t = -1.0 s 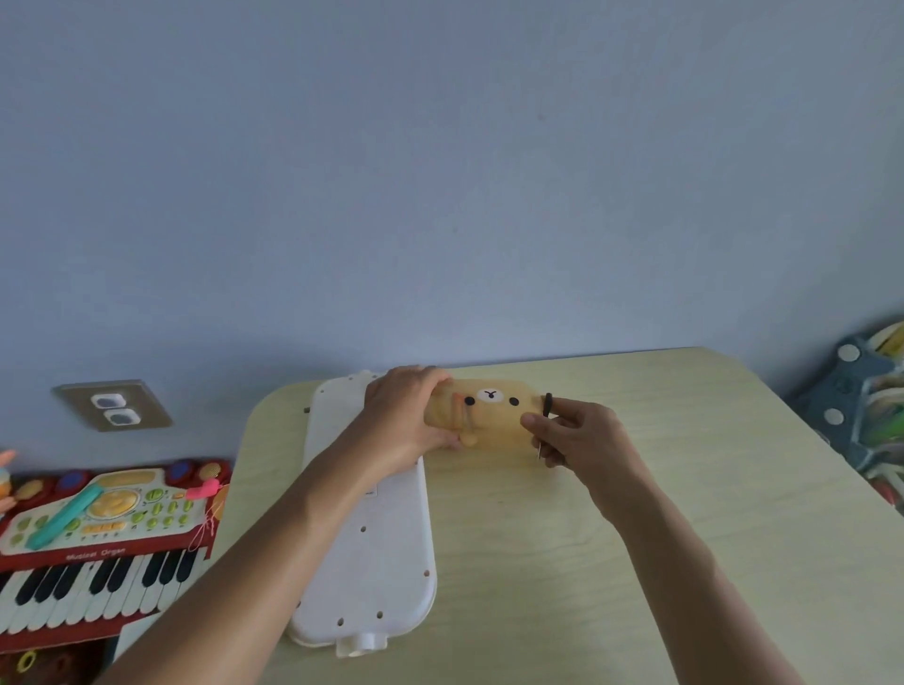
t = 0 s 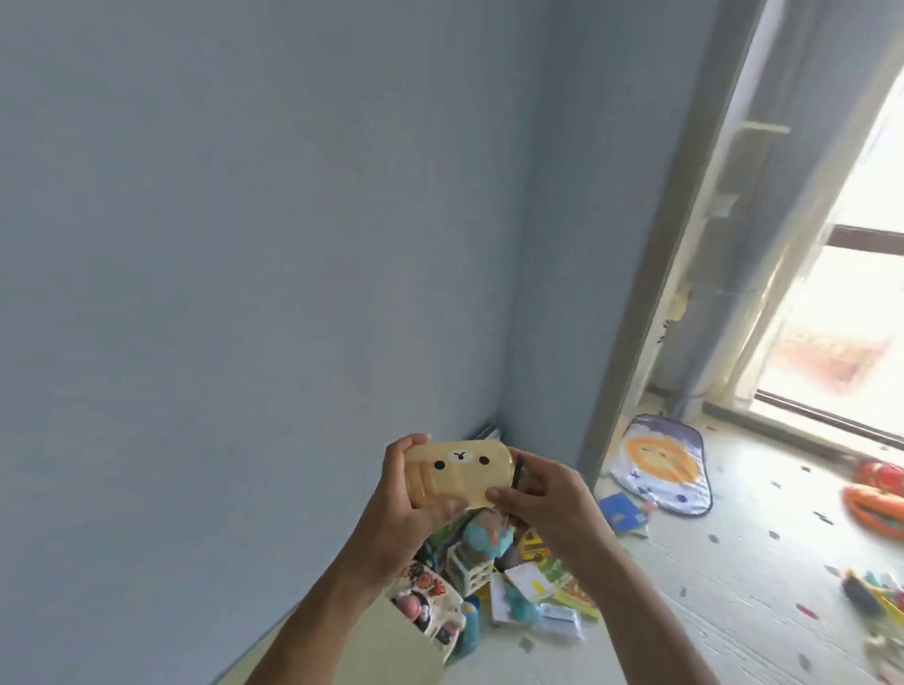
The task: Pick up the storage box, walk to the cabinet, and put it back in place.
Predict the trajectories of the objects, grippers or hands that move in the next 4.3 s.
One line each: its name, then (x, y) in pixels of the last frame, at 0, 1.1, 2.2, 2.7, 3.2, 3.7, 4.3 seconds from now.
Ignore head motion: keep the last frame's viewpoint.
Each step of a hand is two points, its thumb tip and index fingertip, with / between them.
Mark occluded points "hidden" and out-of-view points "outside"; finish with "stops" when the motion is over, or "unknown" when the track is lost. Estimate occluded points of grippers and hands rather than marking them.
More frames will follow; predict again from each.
yellow bear-face storage box: (459, 473) outside (786, 210) (730, 202) (710, 209) stops
left hand: (465, 503)/(435, 443) outside (793, 214)/(769, 207) (742, 201)/(724, 195) (719, 211)/(706, 208) (717, 210)/(700, 205) (722, 207)/(707, 200)
right hand: (485, 500)/(483, 460) outside (796, 214)/(792, 208) (732, 209)/(726, 205) (713, 214)/(712, 216) (707, 216)/(705, 216) (717, 208)/(706, 206)

